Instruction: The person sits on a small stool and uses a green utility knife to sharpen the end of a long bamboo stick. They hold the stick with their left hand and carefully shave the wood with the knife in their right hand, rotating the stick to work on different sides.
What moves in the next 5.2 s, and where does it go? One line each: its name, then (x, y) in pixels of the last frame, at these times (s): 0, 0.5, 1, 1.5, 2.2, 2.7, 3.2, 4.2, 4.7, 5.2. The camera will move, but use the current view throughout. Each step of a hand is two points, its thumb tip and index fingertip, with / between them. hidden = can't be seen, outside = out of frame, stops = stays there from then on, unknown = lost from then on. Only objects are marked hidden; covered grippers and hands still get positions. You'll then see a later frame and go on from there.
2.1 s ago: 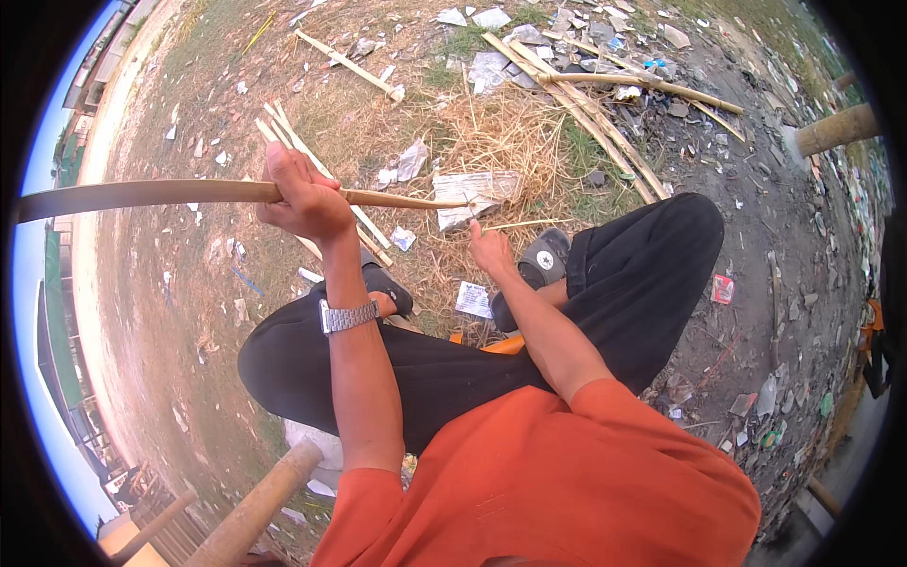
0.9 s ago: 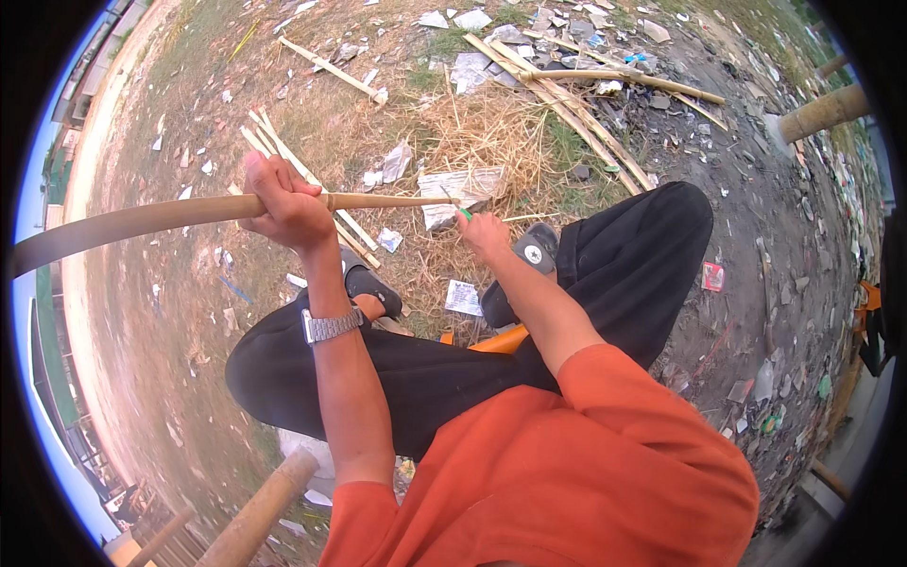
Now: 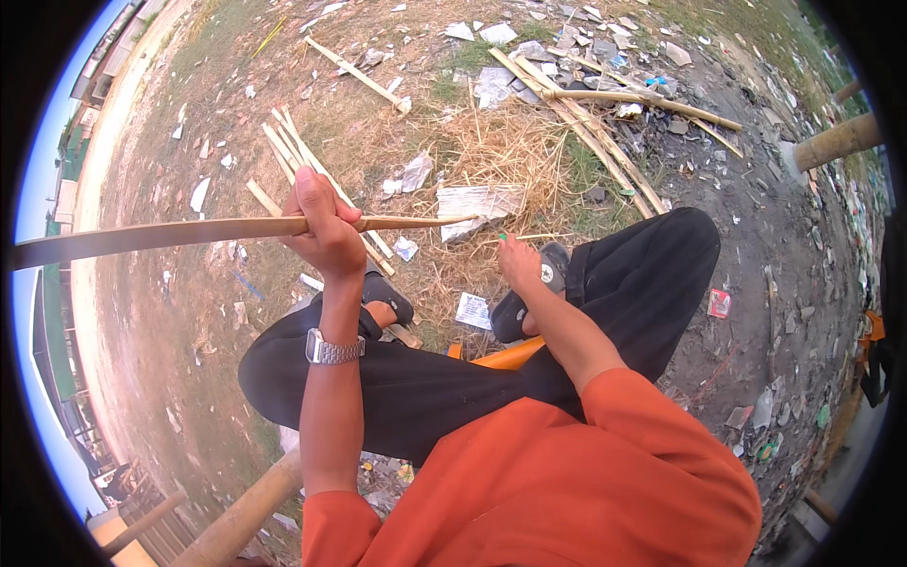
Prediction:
long bamboo stick: (275, 227) (268, 235) (254, 254) (260, 277) (251, 242) (258, 237) (261, 223) (259, 215) stops
green utility knife: (503, 237) (478, 228) (459, 212) (422, 257) (471, 258) (416, 243) (444, 235) (456, 230) (474, 239) (450, 235)
left hand: (299, 169)/(335, 210) (275, 185)/(320, 214) (295, 195)/(328, 235) (316, 219)/(335, 252) (299, 197)/(321, 232) (300, 177)/(336, 209) (303, 170)/(337, 204) (290, 164)/(330, 195) (280, 167)/(324, 197) (270, 167)/(315, 195)
right hand: (500, 237)/(511, 243) (478, 234)/(490, 240) (462, 222)/(474, 232) (422, 269)/(433, 268) (473, 269)/(482, 271) (419, 253)/(429, 257) (438, 249)/(450, 251) (454, 240)/(464, 242) (465, 247)/(475, 250) (457, 241)/(468, 245)

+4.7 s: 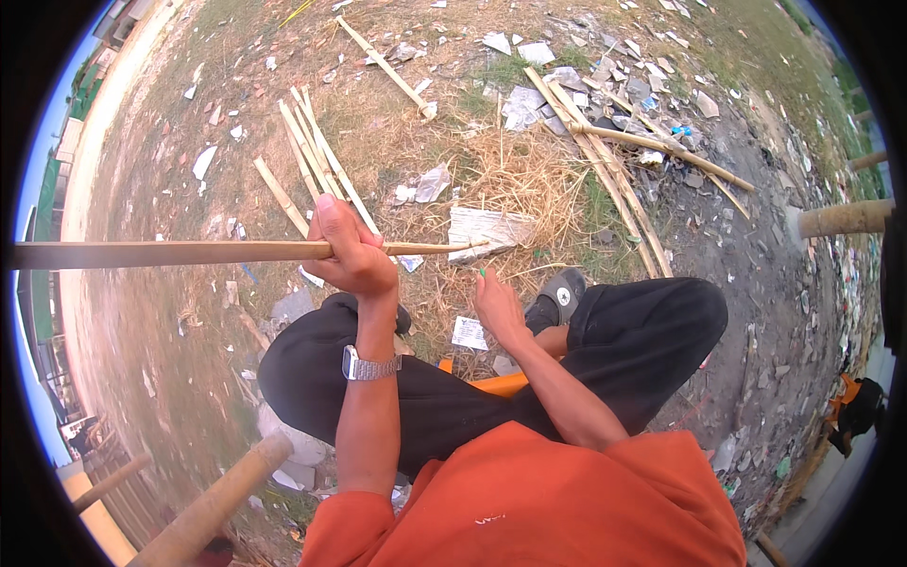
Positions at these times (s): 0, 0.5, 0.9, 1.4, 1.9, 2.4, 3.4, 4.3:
green utility knife: (483, 272) (460, 263) (496, 271) (442, 263) (442, 271) (455, 266) (454, 271) (451, 263)
left hand: (316, 201)/(359, 238) (303, 197)/(348, 233) (305, 187)/(350, 228) (306, 210)/(353, 222) (310, 226)/(361, 234) (317, 203)/(361, 234) (331, 199)/(375, 234) (312, 192)/(360, 232)
right hand: (475, 279)/(483, 282) (467, 271)/(476, 274) (487, 278)/(495, 280) (440, 273)/(446, 277) (435, 284)/(447, 286) (451, 274)/(461, 275) (441, 284)/(453, 284) (443, 273)/(456, 274)

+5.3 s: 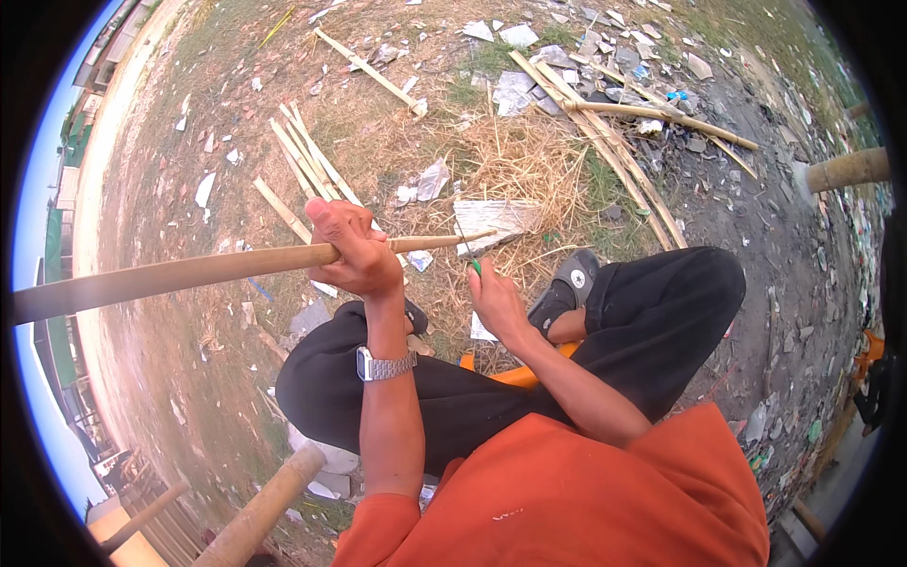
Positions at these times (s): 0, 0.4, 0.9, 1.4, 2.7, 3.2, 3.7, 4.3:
long bamboo stick: (291, 257) (300, 253) (302, 265) (304, 272) (299, 284) (301, 295) (312, 305) (299, 297)
green utility knife: (475, 264) (508, 250) (714, 317) (771, 368) (763, 380) (678, 210) (457, 276) (497, 273)
left hand: (307, 202)/(359, 236) (302, 200)/(347, 237) (304, 212)/(341, 250) (304, 219)/(339, 256) (298, 234)/(343, 266) (298, 250)/(344, 273) (317, 253)/(365, 277) (309, 252)/(356, 275)
right hand: (475, 273)/(484, 270) (501, 255)/(511, 259) (714, 298)/(712, 304) (766, 372)/(768, 375) (778, 351)/(774, 352) (670, 229)/(654, 217) (458, 295)/(468, 289) (501, 295)/(506, 287)

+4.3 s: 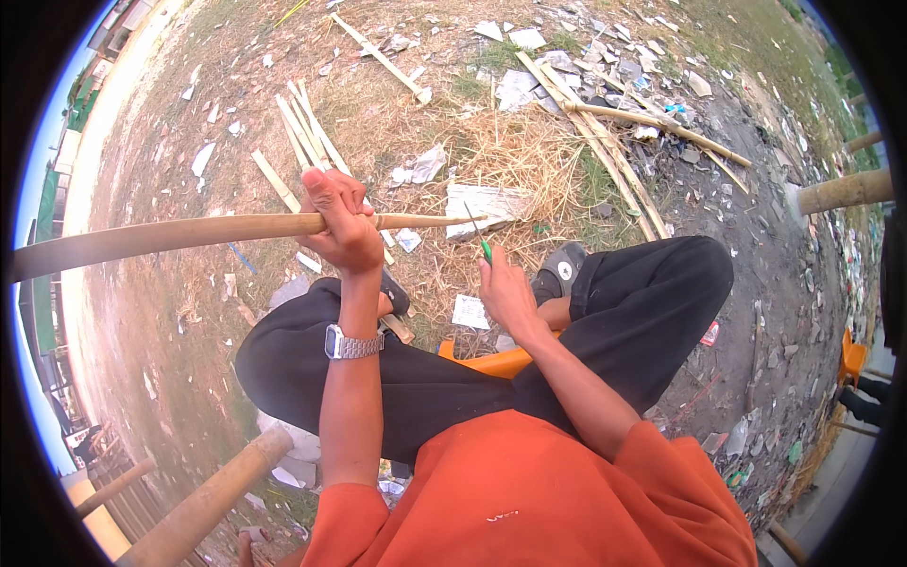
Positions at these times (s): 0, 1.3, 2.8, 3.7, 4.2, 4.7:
long bamboo stick: (286, 224) (293, 225) (275, 219) (283, 215) (283, 220) (268, 221)
green utility knife: (486, 251) (729, 405) (479, 244) (488, 242) (490, 228) (444, 235)
left hand: (306, 176)/(347, 212) (310, 172)/(344, 212) (312, 169)/(351, 210) (298, 166)/(336, 207) (284, 173)/(328, 207) (285, 171)/(328, 215)
right hand: (488, 273)/(494, 266) (735, 397)/(729, 404) (476, 254)/(486, 251) (484, 250)/(493, 248) (494, 239)/(498, 235) (444, 246)/(455, 244)

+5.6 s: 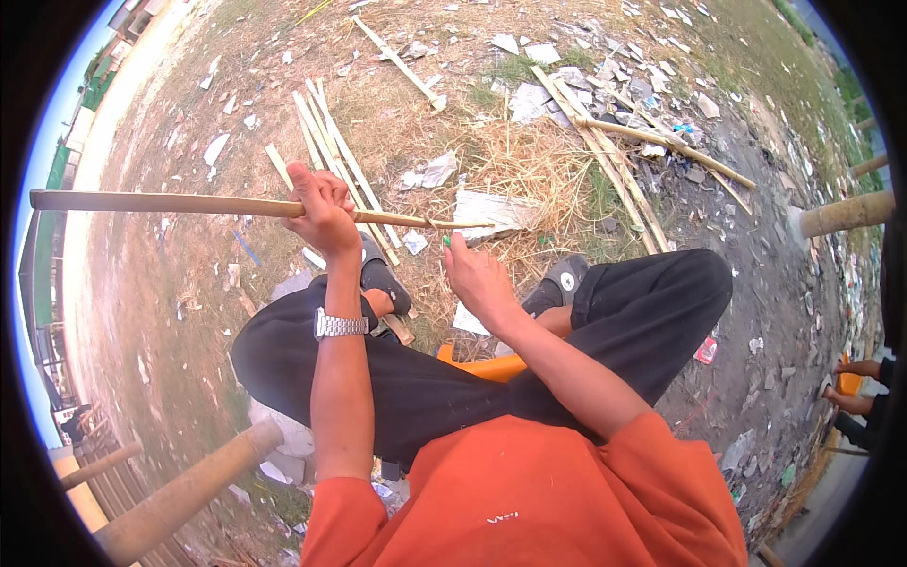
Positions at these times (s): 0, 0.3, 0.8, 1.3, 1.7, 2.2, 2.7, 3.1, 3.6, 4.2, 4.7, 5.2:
long bamboo stick: (281, 208) (285, 204) (295, 202) (289, 202) (299, 203) (299, 203) (294, 207) (301, 207) (299, 213) (301, 202) (284, 188) (299, 190)
green utility knife: (448, 241) (500, 254) (469, 245) (472, 237) (510, 249) (500, 246) (455, 226) (446, 252) (443, 250) (486, 259) (458, 243) (452, 234)
left hand: (288, 164)/(325, 206) (298, 159)/(335, 203) (311, 155)/(341, 201) (297, 152)/(333, 198) (315, 154)/(348, 201) (307, 154)/(345, 201) (306, 158)/(345, 203) (324, 165)/(356, 212) (316, 167)/(354, 213) (319, 157)/(359, 204) (284, 184)/(328, 179) (354, 156)/(355, 175)
right hand: (448, 252)/(461, 250) (498, 264)/(508, 265) (467, 254)/(477, 255) (474, 244)/(485, 244) (507, 254)/(515, 256) (496, 246)/(504, 249) (451, 232)/(462, 239) (440, 263)/(453, 262) (439, 259)/(450, 259) (480, 265)/(490, 268) (454, 251)/(454, 246) (447, 243)/(450, 244)

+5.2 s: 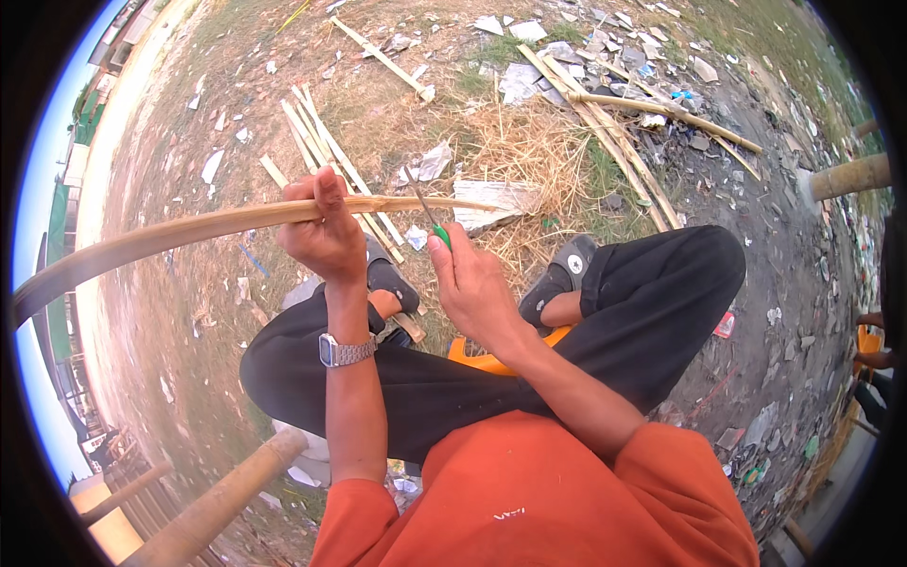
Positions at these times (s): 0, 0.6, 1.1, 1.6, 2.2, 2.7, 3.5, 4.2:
long bamboo stick: (276, 213) (281, 223) (290, 218) (297, 219) (300, 225) (291, 219) (293, 249) (291, 247)
green utility knife: (441, 234) (427, 231) (452, 222) (473, 221) (492, 220) (519, 222) (425, 245) (442, 241)
left hand: (325, 171)/(331, 189) (328, 176)/(340, 196) (343, 172)/(354, 196) (345, 165)/(357, 184) (340, 172)/(352, 202) (320, 169)/(342, 194) (326, 194)/(356, 224) (322, 196)/(352, 222)
right hand: (436, 244)/(441, 244) (423, 247)/(441, 244) (451, 239)/(464, 236) (471, 225)/(483, 226) (491, 228)/(501, 230) (513, 220)/(519, 230) (430, 251)/(443, 267) (449, 245)/(462, 258)

